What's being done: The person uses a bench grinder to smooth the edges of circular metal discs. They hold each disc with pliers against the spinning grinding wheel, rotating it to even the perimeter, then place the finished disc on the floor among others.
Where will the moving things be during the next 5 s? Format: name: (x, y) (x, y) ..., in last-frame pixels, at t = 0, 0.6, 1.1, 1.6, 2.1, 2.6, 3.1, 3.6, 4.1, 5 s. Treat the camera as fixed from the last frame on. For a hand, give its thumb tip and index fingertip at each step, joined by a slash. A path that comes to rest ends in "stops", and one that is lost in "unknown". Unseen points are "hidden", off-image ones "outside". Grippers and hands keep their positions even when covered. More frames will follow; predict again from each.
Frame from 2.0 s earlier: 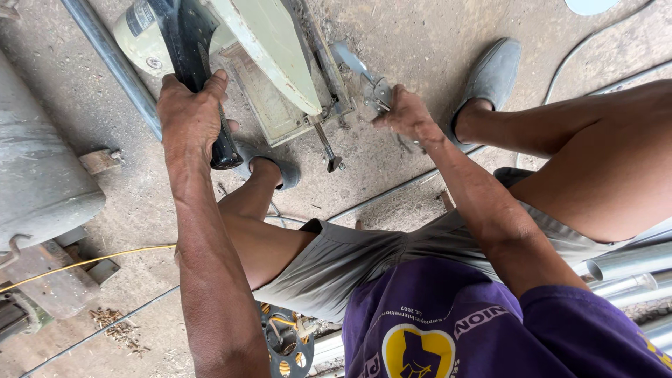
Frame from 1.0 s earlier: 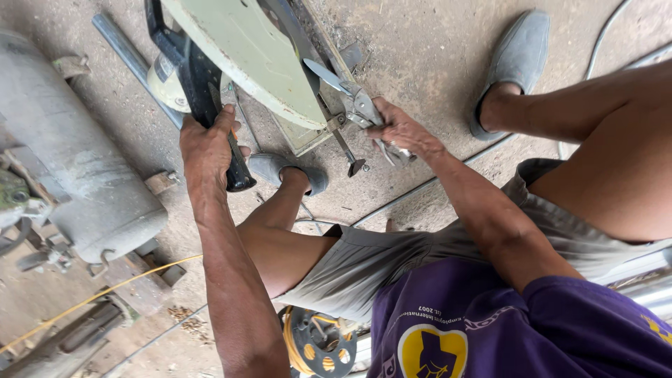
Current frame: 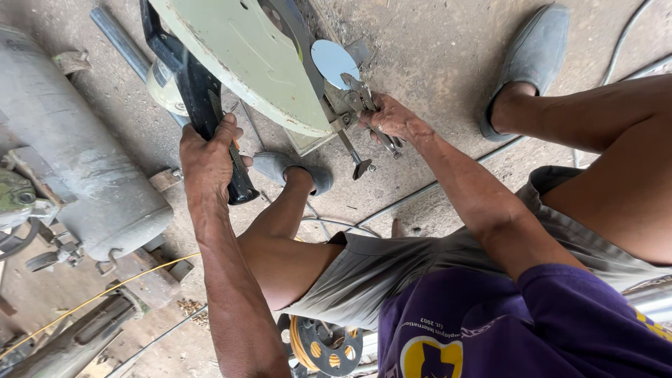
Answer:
light blue metal disc: (335, 64) (333, 83) (321, 28) (323, 77) (373, 1) (395, 63) (382, 135) (374, 148) (359, 148) (437, 37)
metal locking pliers: (372, 111) (381, 121) (359, 87) (390, 97) (490, 38) (501, 98) (502, 113) (483, 109) (491, 99) (440, 85)
left hand: (232, 112)/(222, 119) (230, 115)/(219, 125) (238, 112)/(225, 120) (240, 103)/(230, 113) (257, 74)/(224, 99) (321, 59)/(325, 43) (359, 93)/(358, 79) (328, 111)/(325, 80) (339, 111)/(331, 88) (432, 132)/(440, 132)
right hand: (357, 114)/(356, 107) (375, 140)/(370, 130) (351, 110)/(358, 92) (396, 121)/(393, 104) (484, 85)/(484, 54) (489, 134)/(483, 114) (487, 150)/(482, 125) (459, 143)/(469, 105) (485, 101)/(474, 76) (424, 96)/(431, 84)

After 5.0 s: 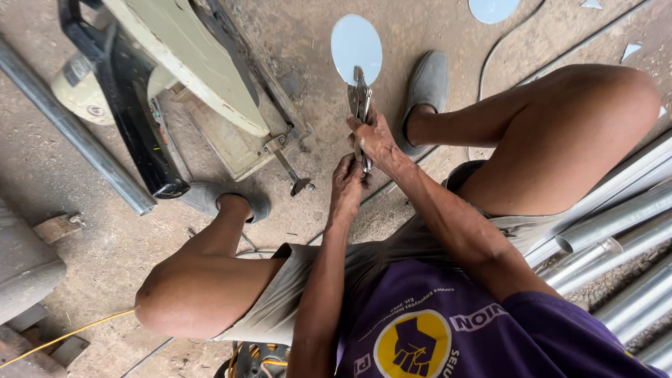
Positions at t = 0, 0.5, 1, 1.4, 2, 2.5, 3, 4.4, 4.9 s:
light blue metal disc: (356, 49) (354, 95) (354, 89) (354, 89) (373, 72) (373, 83) (348, 36) (360, 48) (369, 28)
metal locking pliers: (361, 113) (364, 158) (357, 175) (376, 170) (387, 173) (386, 177) (366, 179) (369, 148) (363, 133)
left hand: (360, 154)/(367, 155) (362, 168)/(375, 179) (349, 184)/(367, 200) (358, 194)/(362, 208) (358, 140)/(376, 107) (360, 135)/(368, 129) (325, 108)/(329, 109) (318, 125)/(318, 132) (371, 182)/(359, 165)
right hand: (349, 122)/(354, 112) (356, 169)/(367, 181) (362, 170)/(361, 183) (369, 170)/(362, 182) (380, 170)/(375, 177) (378, 177)/(374, 185) (364, 183)/(358, 192) (355, 159)/(356, 159) (346, 148)/(358, 162)

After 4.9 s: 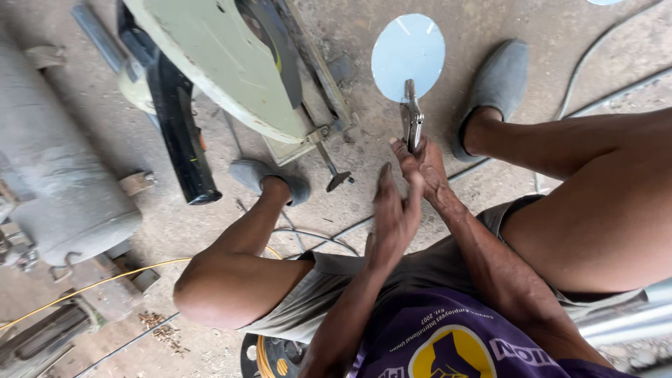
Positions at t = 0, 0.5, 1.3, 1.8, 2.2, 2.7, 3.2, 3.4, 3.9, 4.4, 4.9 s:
light blue metal disc: (408, 58) (350, 33) (303, 31) (310, 47) (300, 54) (312, 42) (302, 56) (304, 63) (323, 60) (297, 33) (293, 64)
metal locking pliers: (414, 128) (346, 114) (334, 113) (348, 116) (371, 104) (375, 100) (336, 123) (347, 125) (369, 123) (333, 107) (336, 127)
left hand: (411, 186)/(401, 166) (207, 141)/(161, 125) (215, 153)/(171, 128) (217, 147)/(176, 123) (218, 142)/(173, 119) (217, 143)/(174, 119) (215, 151)/(171, 129) (213, 150)/(168, 126) (213, 147)/(176, 125) (216, 152)/(172, 127) (216, 147)/(175, 122)
right hand: (392, 143)/(403, 158) (335, 129)/(339, 123) (332, 127)/(337, 121) (347, 131)/(349, 120) (369, 122)/(367, 116) (371, 117)/(366, 110) (321, 130)/(321, 137) (335, 134)/(332, 143) (354, 137)/(361, 137) (334, 124)/(346, 112) (332, 144)/(348, 129)

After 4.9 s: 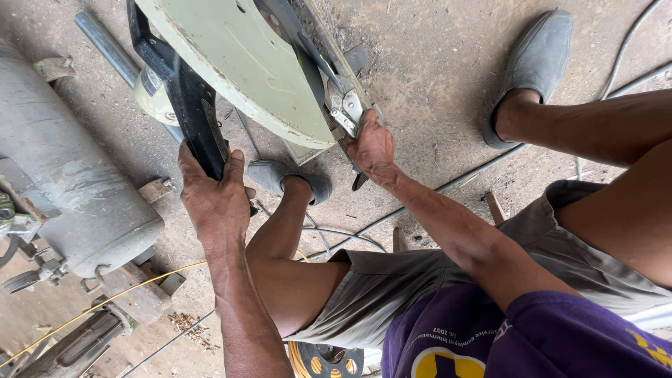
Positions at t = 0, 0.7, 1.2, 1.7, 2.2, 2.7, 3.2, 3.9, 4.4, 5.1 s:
light blue metal disc: (320, 61) (342, 92) (350, 37) (330, 29) (332, 33) (338, 41) (341, 44) (339, 30) (335, 62) (350, 39)
metal locking pliers: (354, 120) (380, 136) (370, 102) (351, 94) (360, 96) (372, 103) (397, 93) (355, 101) (374, 114) (381, 105)
left hand: (239, 154)/(195, 131) (239, 142)/(196, 124) (239, 145)/(196, 125) (237, 151)/(214, 139) (239, 147)/(219, 141) stops
right hand: (351, 137)/(367, 121) (381, 154)/(395, 138) (372, 120)/(374, 110) (348, 112)/(355, 105) (363, 117)/(367, 104) (377, 122)/(377, 110) (397, 110)/(390, 100) (341, 111)/(346, 105) (361, 126)/(358, 131) (375, 122)/(375, 110)

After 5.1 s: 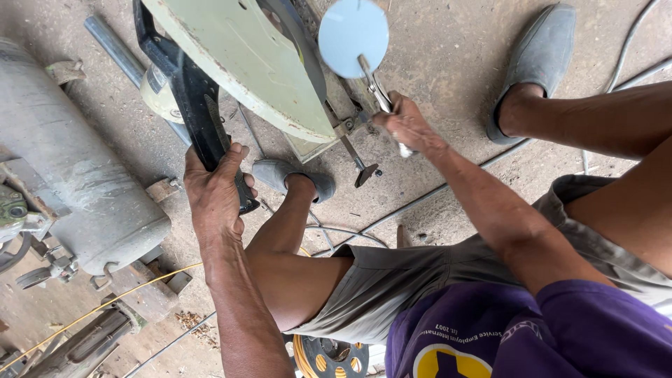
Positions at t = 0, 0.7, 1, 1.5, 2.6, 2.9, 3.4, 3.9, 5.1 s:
light blue metal disc: (353, 38) (332, 62) (351, 77) (354, 34) (343, 47) (343, 47) (350, 54) (342, 34) (349, 46)
metal locking pliers: (384, 103) (369, 110) (398, 110) (405, 81) (416, 50) (424, 37) (431, 32) (419, 35) (426, 48)
right hand: (378, 120)/(378, 108) (373, 134)/(385, 114) (406, 123)/(413, 104) (399, 86)/(405, 81) (419, 59)/(411, 49) (422, 45)/(409, 35) (431, 40)/(416, 33) (414, 43)/(414, 31) (422, 68)/(429, 34)

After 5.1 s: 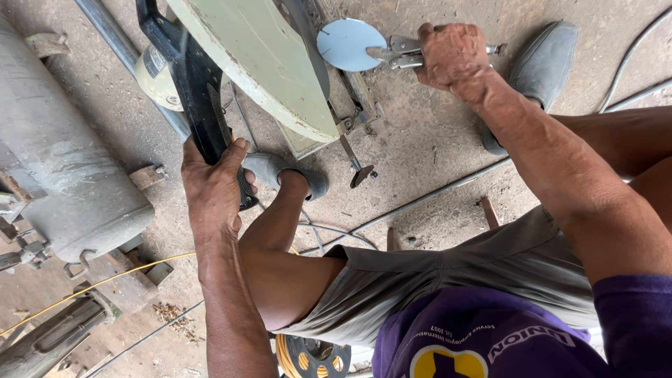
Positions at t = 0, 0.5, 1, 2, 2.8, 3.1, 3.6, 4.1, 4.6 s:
light blue metal disc: (352, 44) (347, 63) (373, 62) (329, 86) (354, 45) (337, 72) (336, 88) (348, 16) (345, 30)
metal locking pliers: (428, 53) (411, 97) (412, 113) (370, 133) (394, 99) (386, 114) (390, 132) (380, 80) (378, 93)
right hand: (423, 73)/(432, 39) (400, 103)/(414, 86) (399, 132)/(419, 112) (358, 149)/(361, 131) (380, 105)/(382, 89) (370, 123)/(368, 110) (375, 148)/(378, 144) (362, 90)/(359, 73) (372, 101)/(368, 91)

